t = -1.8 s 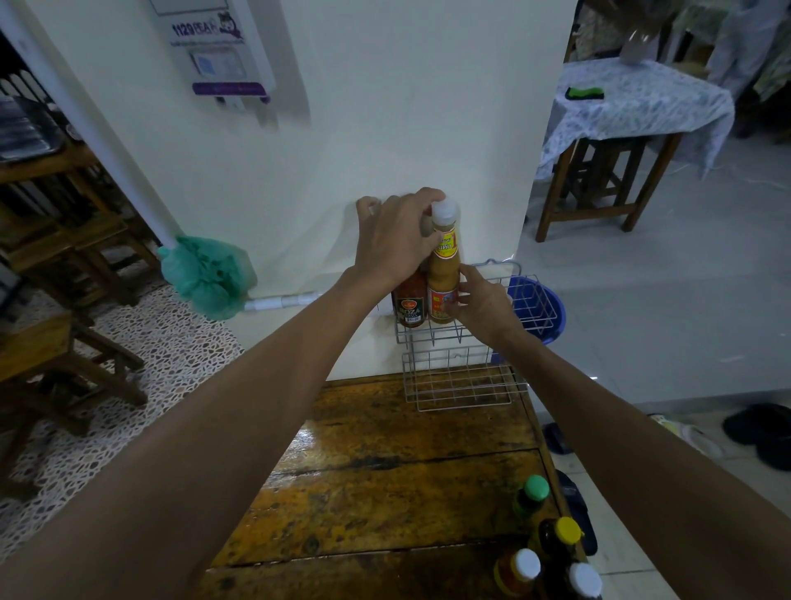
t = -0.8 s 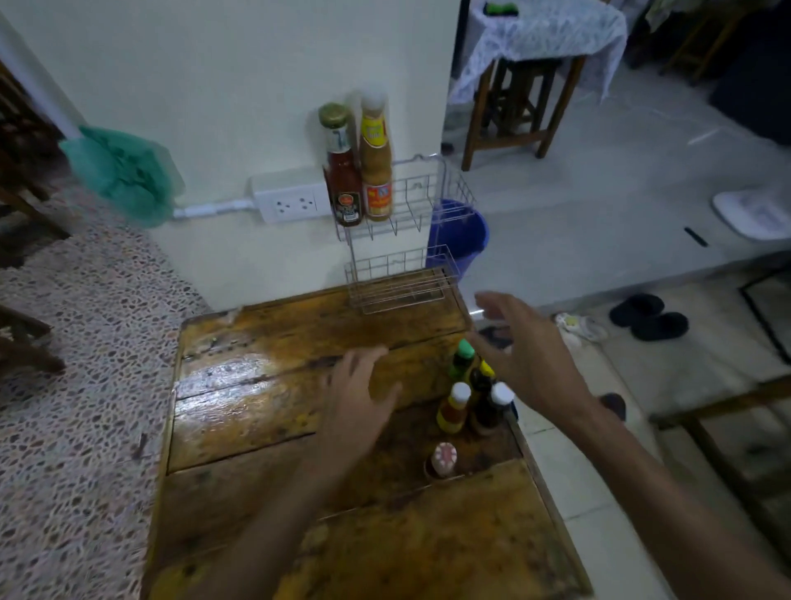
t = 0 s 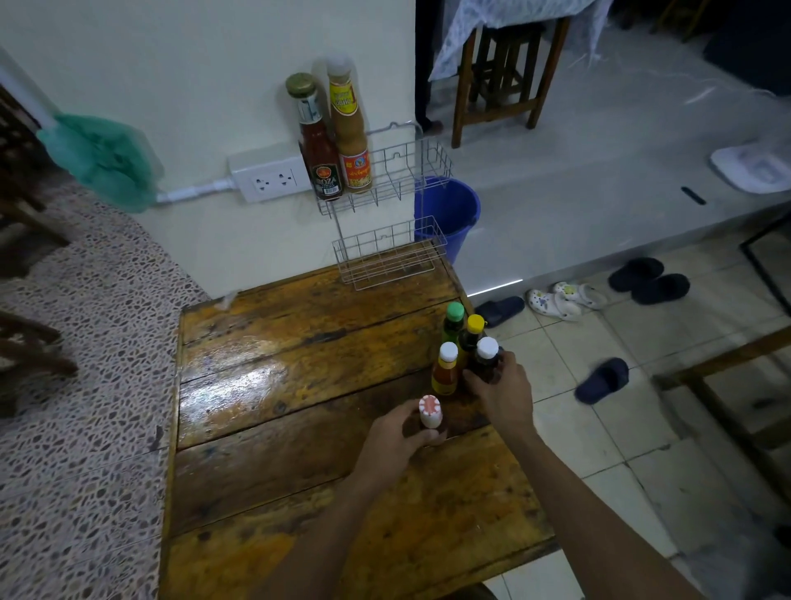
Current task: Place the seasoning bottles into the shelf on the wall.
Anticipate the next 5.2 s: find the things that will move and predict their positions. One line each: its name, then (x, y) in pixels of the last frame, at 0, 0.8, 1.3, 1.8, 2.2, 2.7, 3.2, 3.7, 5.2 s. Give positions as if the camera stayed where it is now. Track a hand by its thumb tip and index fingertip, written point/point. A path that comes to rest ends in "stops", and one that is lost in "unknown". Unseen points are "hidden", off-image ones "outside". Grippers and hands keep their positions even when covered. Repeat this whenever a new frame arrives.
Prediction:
small dark sauce bottle with red-and-white patterned cap: (429, 417) (343, 382) (328, 257) (341, 241) stops
small dark sauce bottle with white cap: (482, 364) (462, 320) (378, 225) (368, 239) (365, 232) stops
small orange sauce bottle with white cap: (445, 370) (445, 370) (445, 370) (445, 370) (445, 370) (445, 370) (445, 370) (445, 370) (376, 264)
small dark sauce bottle with yellow cap: (470, 335) (470, 335) (470, 335) (470, 335) (470, 335) (470, 335) (470, 335) (470, 335) (461, 253)
left hand: (437, 433)/(428, 403) (347, 388)/(344, 365) (334, 265)/(331, 253) (347, 252)/(344, 238) (346, 244)/(339, 235) (342, 237)/(333, 228) (346, 241)/(332, 225) (415, 379)/(410, 351) (385, 279)/(371, 258)
right hand: (464, 374)/(490, 356) (455, 330)/(472, 309) (374, 243)/(383, 210) (381, 254)/(370, 220) (363, 240)/(368, 225) (366, 236)/(366, 218) (367, 243)/(375, 222) (496, 314)/(491, 299) (447, 274)/(462, 251)

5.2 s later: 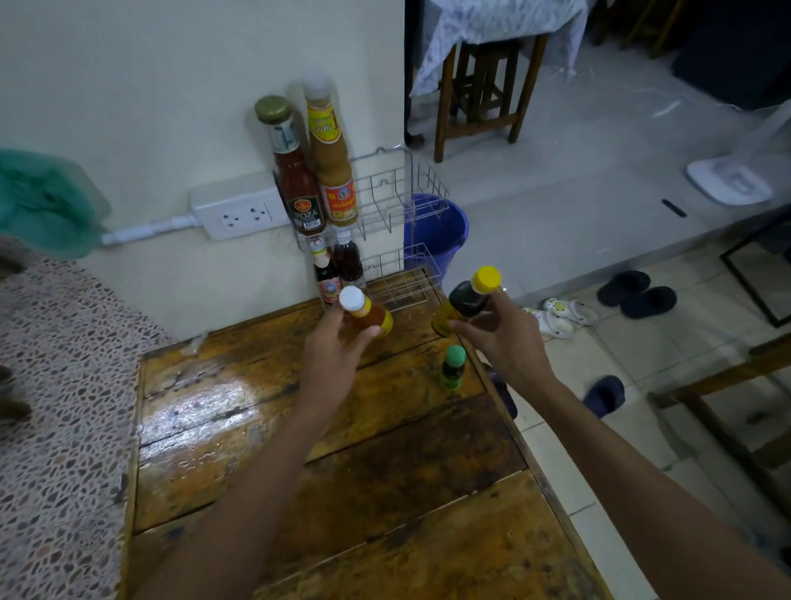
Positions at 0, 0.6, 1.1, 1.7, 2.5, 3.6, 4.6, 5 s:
small orange sauce bottle with white cap: (367, 312) (381, 269) (377, 257) stops
small dark sauce bottle with yellow cap: (466, 301) (409, 262) (400, 255) (394, 246) stops
small sauce bottle with green cap: (452, 369) (452, 369) (452, 369) (452, 369) (452, 369) (452, 369) (427, 243) (417, 252)
left hand: (378, 330)/(361, 304) (388, 277)/(372, 263) (382, 268)/(362, 255) (385, 275)/(383, 278) (384, 280)/(383, 277) (423, 390)/(415, 357) (416, 341)/(399, 310) (414, 341)/(396, 318)
right hand: (451, 325)/(466, 296) (411, 274)/(408, 251) (405, 269)/(401, 245) (401, 259)/(402, 242) (398, 263)/(402, 244) (459, 385)/(469, 351) (416, 252)/(431, 233) (413, 263)/(421, 243)

